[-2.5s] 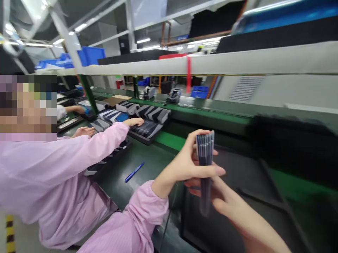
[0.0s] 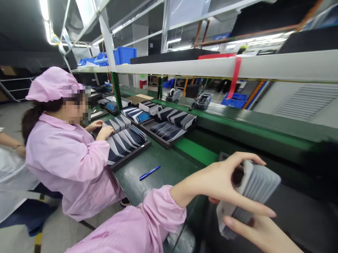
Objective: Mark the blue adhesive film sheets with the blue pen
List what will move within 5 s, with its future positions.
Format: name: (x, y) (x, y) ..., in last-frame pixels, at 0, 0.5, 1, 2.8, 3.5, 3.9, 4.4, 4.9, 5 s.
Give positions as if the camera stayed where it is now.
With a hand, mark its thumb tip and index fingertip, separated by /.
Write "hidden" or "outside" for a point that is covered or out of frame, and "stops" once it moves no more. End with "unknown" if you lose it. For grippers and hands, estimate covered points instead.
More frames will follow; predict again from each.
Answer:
blue pen: (150, 173) (150, 173) (150, 173) (261, 217) (278, 198) outside (308, 230) (303, 228) (303, 227)
stack of blue film sheets: hidden (263, 211) (254, 200) (217, 156) (252, 176) (255, 169) (235, 157) stops

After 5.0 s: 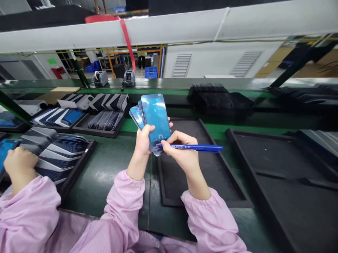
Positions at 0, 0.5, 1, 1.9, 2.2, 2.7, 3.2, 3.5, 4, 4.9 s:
blue pen: (191, 148) (195, 142) (196, 142) (197, 151) (196, 150) (218, 145) (213, 140) (211, 141) (201, 135) (203, 149)
stack of blue film sheets: (154, 123) (162, 125) (167, 124) (152, 118) (152, 118) (163, 122) (179, 129) (178, 127) (180, 129) (152, 121)
left hand: (157, 127)/(164, 118) (163, 126)/(163, 123) (166, 126)/(164, 123) (155, 122)/(159, 118) (154, 122)/(158, 120) (164, 124)/(167, 123) (175, 127)/(173, 125) (174, 123)/(172, 122) (183, 132)/(176, 125) (150, 119)/(149, 120)
right hand: (162, 141)/(171, 148) (170, 131)/(185, 128) (173, 128)/(191, 127) (160, 142)/(173, 151) (158, 143)/(172, 152) (196, 125)/(197, 127) (184, 129)/(191, 124) (181, 130)/(188, 120) (186, 124)/(193, 122) (166, 140)/(175, 146)

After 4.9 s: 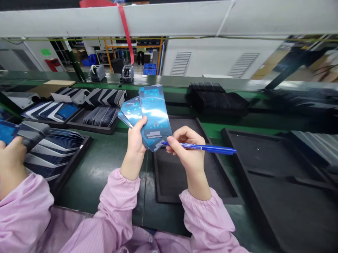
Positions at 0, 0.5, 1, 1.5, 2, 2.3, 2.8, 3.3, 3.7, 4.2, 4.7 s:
blue pen: (200, 148) (194, 148) (193, 149) (225, 150) (213, 143) (223, 145) (206, 148) (198, 163) (243, 163) (203, 159) (202, 158)
stack of blue film sheets: (150, 117) (149, 117) (149, 117) (159, 121) (173, 132) (173, 129) (175, 134) (157, 129) (161, 132) stops
smaller stack of blue film sheets: hidden hidden hidden hidden hidden hidden hidden (181, 166) (170, 178) stops
left hand: (148, 116)/(146, 117) (150, 115)/(146, 115) (150, 116)/(146, 116) (160, 120)/(156, 117) (165, 127)/(167, 125) (166, 124)/(162, 120) (177, 130)/(173, 125) (151, 115)/(167, 125) (150, 120)/(172, 124) (152, 118)/(172, 124) (152, 117)/(171, 123)
right hand: (164, 138)/(172, 143) (159, 139)/(170, 149) (158, 140)/(168, 150) (202, 120)/(192, 128) (184, 126)/(183, 124) (192, 127)/(191, 128) (180, 137)/(188, 130) (185, 146)/(187, 151) (211, 137)/(198, 145) (166, 150)/(178, 160) (166, 150)/(178, 161)

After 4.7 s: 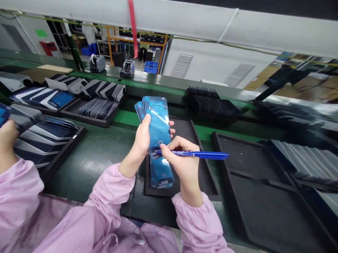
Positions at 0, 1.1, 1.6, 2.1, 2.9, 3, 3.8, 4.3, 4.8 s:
blue pen: (192, 154) (203, 159) (192, 155) (200, 152) (195, 153) (211, 149) (205, 146) (204, 148) (220, 159)
stack of blue film sheets: (157, 125) (158, 121) (156, 119) (156, 120) (155, 121) (157, 122) (172, 133) (176, 129) (162, 116)
right hand: (160, 144)/(170, 156) (162, 145)/(171, 155) (161, 143)/(168, 154) (165, 142)/(174, 153) (162, 145)/(173, 154) (184, 134)/(184, 141) (180, 129)/(182, 125) (183, 127)/(186, 131) (197, 137)/(192, 145)

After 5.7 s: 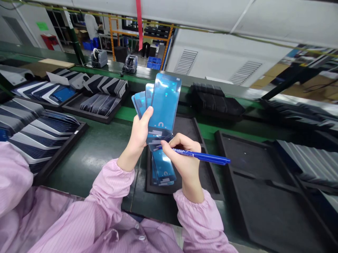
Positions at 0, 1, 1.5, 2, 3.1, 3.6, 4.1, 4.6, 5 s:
blue pen: (194, 155) (221, 145) (222, 144) (197, 142) (189, 156) (225, 150) (217, 143) (213, 144) (211, 146)
stack of blue film sheets: (161, 111) (180, 131) (181, 129) (176, 127) (158, 115) (167, 120) (180, 134) (181, 129) (169, 118)
left hand: (155, 104)/(155, 110) (175, 122)/(173, 123) (183, 124)/(181, 125) (186, 129)/(181, 124) (164, 112)/(159, 112) (175, 121)/(170, 120) (181, 133)/(181, 133) (189, 134)/(182, 130) (174, 121)/(168, 119)
right hand: (162, 142)/(172, 154) (191, 129)/(189, 130) (193, 126)/(191, 123) (189, 121)/(188, 116) (159, 143)/(167, 156) (215, 123)/(199, 123) (189, 126)/(188, 122) (190, 123)/(190, 120) (201, 121)/(190, 122)

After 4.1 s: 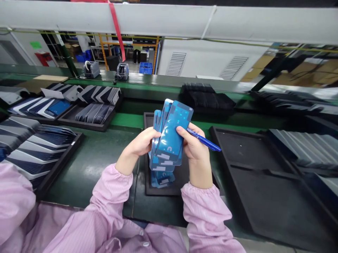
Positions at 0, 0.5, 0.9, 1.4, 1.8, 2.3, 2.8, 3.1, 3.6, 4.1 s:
blue pen: (203, 140) (200, 141) (198, 143) (199, 140) (202, 140) (194, 141) (201, 137) (196, 136) (192, 149) (179, 154)
stack of blue film sheets: (169, 134) (170, 130) (157, 120) (166, 129) (167, 125) (163, 128) (172, 127) (171, 129) (150, 115) (147, 114)
left hand: (168, 133)/(170, 133) (175, 134)/(172, 131) (161, 123)/(158, 122) (159, 117)/(162, 121) (151, 114)/(152, 117) (154, 112)/(158, 115) (177, 139)/(174, 127) (178, 139)/(174, 135) (153, 117)/(149, 118) (150, 115)/(147, 117)
right hand: (176, 126)/(176, 123) (177, 123)/(178, 120) (186, 121)/(177, 122) (173, 126)/(176, 122) (174, 128)/(178, 124) (166, 135)/(168, 128) (179, 124)/(183, 120) (176, 124)/(181, 120) (168, 141)/(169, 149) (151, 147)/(159, 156)

